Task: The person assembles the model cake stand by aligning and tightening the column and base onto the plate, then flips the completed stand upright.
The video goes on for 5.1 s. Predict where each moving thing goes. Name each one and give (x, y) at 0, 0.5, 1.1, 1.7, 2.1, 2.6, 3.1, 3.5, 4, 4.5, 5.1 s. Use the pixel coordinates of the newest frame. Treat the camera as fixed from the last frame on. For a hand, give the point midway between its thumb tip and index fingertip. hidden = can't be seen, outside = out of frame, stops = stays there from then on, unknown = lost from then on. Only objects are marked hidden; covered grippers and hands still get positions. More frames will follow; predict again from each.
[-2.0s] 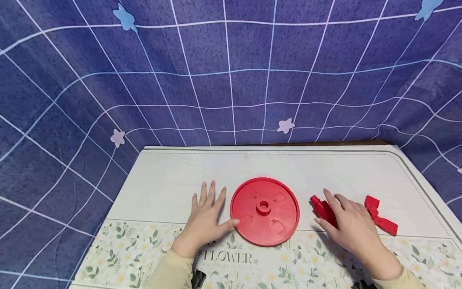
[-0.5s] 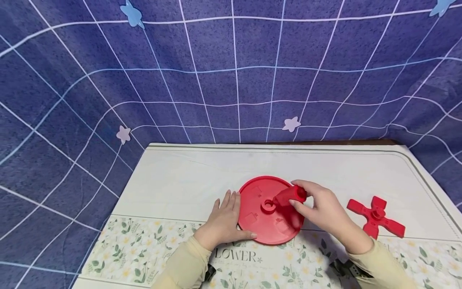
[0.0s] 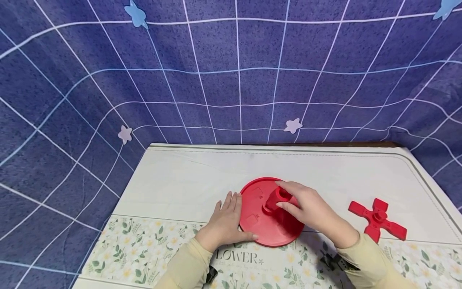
right hand: (272, 194) (263, 194) (262, 194) (262, 192) (262, 196) (263, 197) (263, 191) (262, 196) (263, 197) (264, 191) (264, 196)

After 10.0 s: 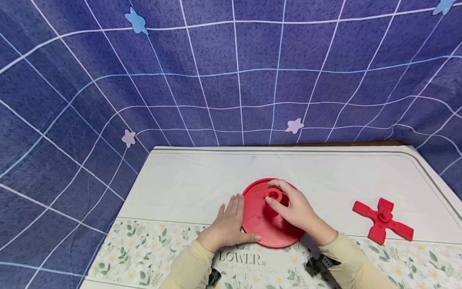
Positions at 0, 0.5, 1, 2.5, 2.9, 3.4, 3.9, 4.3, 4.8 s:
right hand: (262, 192) (262, 196) (263, 197) (263, 192) (264, 197) (264, 198) (264, 197) (264, 197) (317, 195)

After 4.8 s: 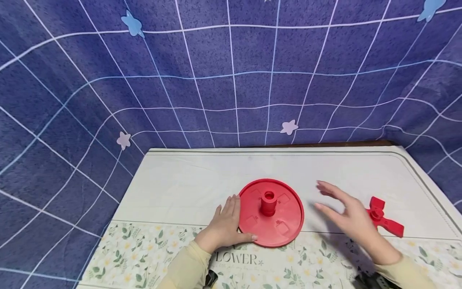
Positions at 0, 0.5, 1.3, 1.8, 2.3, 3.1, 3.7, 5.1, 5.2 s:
red cross-shaped base: (376, 217) (376, 217) (375, 217) (375, 217) (373, 215) (368, 205) (357, 198) (289, 190) (285, 191)
right hand: (312, 194) (380, 208) (391, 231) (393, 232) (392, 227) (381, 209) (363, 193) (285, 181) (279, 182)

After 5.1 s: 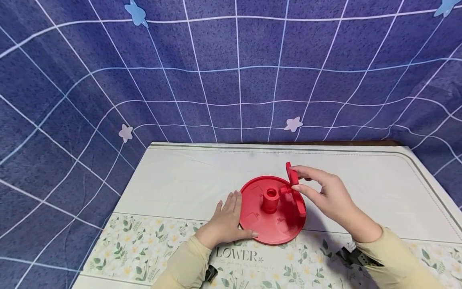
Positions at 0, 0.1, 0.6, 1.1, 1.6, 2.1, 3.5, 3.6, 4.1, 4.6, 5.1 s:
red cross-shaped base: (294, 189) (289, 190) (272, 184) (271, 186) (269, 190) (272, 190) stops
right hand: (289, 180) (283, 181) (258, 189) (247, 201) (266, 184) (289, 183) (284, 200) (290, 192) (291, 186) (288, 203) (277, 211)

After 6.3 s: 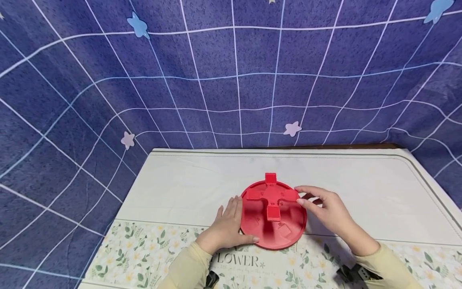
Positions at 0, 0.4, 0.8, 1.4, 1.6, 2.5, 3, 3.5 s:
right hand: (292, 196) (287, 211) (274, 216) (291, 195) (293, 190) (281, 214) (276, 215) (289, 189)

